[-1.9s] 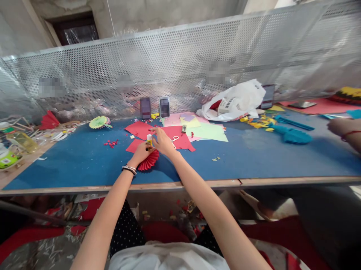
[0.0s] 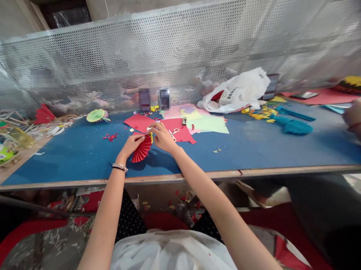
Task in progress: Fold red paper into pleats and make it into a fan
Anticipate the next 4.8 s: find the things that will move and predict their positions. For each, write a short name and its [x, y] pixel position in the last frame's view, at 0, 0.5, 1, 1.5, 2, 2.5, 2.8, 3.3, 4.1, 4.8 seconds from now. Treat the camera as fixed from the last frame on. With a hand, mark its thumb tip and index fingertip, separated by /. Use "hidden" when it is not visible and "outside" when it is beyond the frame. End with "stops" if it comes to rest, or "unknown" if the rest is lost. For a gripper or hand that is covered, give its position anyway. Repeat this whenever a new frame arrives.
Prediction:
right hand: [157, 137]/[147, 135] [156, 136]/[147, 135] [154, 136]/[146, 134] [152, 138]/[148, 137] [152, 138]/[149, 138] [153, 137]/[150, 138] [153, 135]/[151, 135] stops

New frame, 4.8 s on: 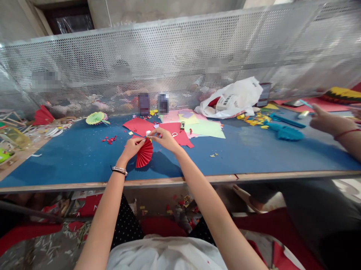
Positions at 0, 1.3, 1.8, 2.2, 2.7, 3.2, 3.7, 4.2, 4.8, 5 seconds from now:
red pleated paper fan: [144, 154] [145, 156] [147, 158] [149, 168] [160, 168] [161, 164] [148, 177] [144, 181] stops
left hand: [145, 141]/[147, 141] [148, 143]/[150, 142] [152, 144]/[153, 145] [157, 151]/[153, 156] [165, 167]/[159, 168] [166, 162]/[168, 166] [163, 172]/[160, 174] [162, 176]/[160, 182] [160, 173]/[162, 181] [158, 169]/[161, 180]
right hand: [150, 137]/[149, 136] [151, 142]/[148, 140] [152, 141]/[150, 142] [156, 137]/[156, 140] [150, 139]/[156, 126] [155, 141]/[155, 132] [153, 146]/[147, 144] [112, 145]/[110, 139] [116, 143]/[115, 140] [124, 144]/[121, 136]

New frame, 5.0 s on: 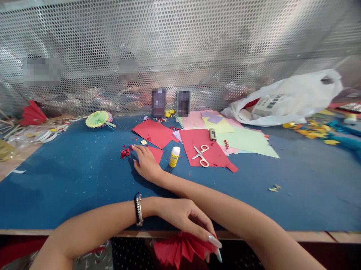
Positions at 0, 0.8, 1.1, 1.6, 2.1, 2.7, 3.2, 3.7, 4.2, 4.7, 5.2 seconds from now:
red pleated paper fan: [182, 250] [183, 246] [183, 245] [187, 247] [185, 248] [185, 248] [178, 198] [174, 187] stops
tiny red paper decoration: hidden hidden hidden [181, 139] hidden hidden hidden [175, 149] hidden hidden hidden
left hand: [220, 246]/[214, 251] [218, 243]/[211, 243] [218, 242]/[210, 242] [223, 242]/[212, 244] [223, 239]/[211, 240] [222, 239]/[214, 243] [181, 166]/[182, 175] [183, 166]/[183, 168] stops
right hand: [135, 160]/[130, 149] [126, 162]/[128, 162] [169, 162]/[164, 165] [187, 142]/[181, 142] [181, 150]/[171, 147] [176, 153]/[169, 146] [176, 153]/[172, 151] [177, 152]/[171, 145] [177, 153]/[172, 149] [178, 153]/[174, 151] [179, 151]/[178, 155]

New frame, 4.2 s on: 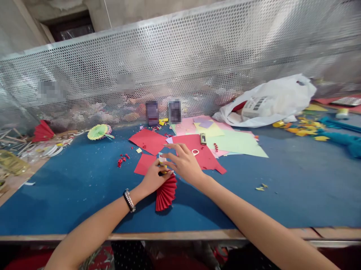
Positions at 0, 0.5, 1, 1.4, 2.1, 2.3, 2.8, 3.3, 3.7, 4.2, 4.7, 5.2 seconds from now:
right hand: [166, 160]/[162, 156] [166, 160]/[163, 157] [166, 158]/[165, 161] [168, 155]/[165, 155] [169, 155]/[164, 157] [168, 154]/[162, 153] [166, 159]/[164, 157] [166, 158]/[165, 159] [167, 159]/[165, 158] [169, 159]/[164, 150] [171, 158]/[167, 158] [175, 152]/[170, 152]

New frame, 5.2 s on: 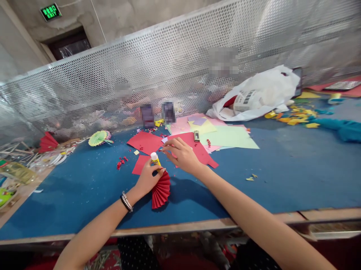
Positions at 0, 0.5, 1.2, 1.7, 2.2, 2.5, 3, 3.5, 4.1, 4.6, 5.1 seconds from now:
red pleated paper fan: [161, 191] [161, 193] [155, 182] [153, 180] [155, 181] [156, 182] [155, 181] [154, 178] [154, 178] [158, 183] [160, 184]
yellow glue stick: [156, 162] [160, 164] [164, 152] stops
tiny red paper decoration: hidden hidden hidden hidden hidden hidden hidden [166, 147] [159, 158] [167, 167] [169, 165]
left hand: [164, 169]/[165, 171] [166, 171]/[167, 172] [157, 163]/[160, 166] [153, 162]/[159, 161] [158, 165]/[160, 163] [159, 166]/[160, 164] [158, 166]/[159, 164] [156, 163]/[158, 161] [158, 165]/[160, 163] [163, 170]/[166, 168] [166, 171]/[169, 169]
right hand: [165, 152]/[161, 151] [162, 160]/[159, 152] [166, 148]/[166, 138] [167, 149]/[166, 139] [167, 148]/[166, 139] [166, 150]/[164, 140] [167, 149]/[165, 140] [177, 151]/[166, 148] [168, 162]/[159, 161] [172, 172]/[169, 167] [173, 167]/[172, 166]

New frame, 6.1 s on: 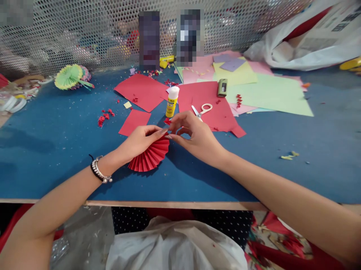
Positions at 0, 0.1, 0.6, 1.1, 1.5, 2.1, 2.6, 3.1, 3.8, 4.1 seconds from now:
tiny red paper decoration: [168, 121] [167, 122] [165, 122] [168, 128] [166, 131] hidden hidden hidden hidden hidden
left hand: [169, 129]/[168, 137] [168, 129]/[167, 137] [167, 132]/[167, 136] [163, 132]/[167, 132] [160, 131]/[166, 134] [160, 132]/[166, 135] [160, 133]/[166, 135] [159, 133]/[166, 132] [159, 133]/[166, 133] [156, 128]/[164, 128]
right hand: [168, 134]/[170, 125] [168, 135]/[170, 125] [168, 135]/[169, 124] [177, 135]/[169, 127] [181, 134]/[166, 132] [174, 133]/[169, 132] [171, 133]/[167, 134] [173, 132]/[168, 132] [174, 133]/[171, 136] [175, 133]/[169, 134]

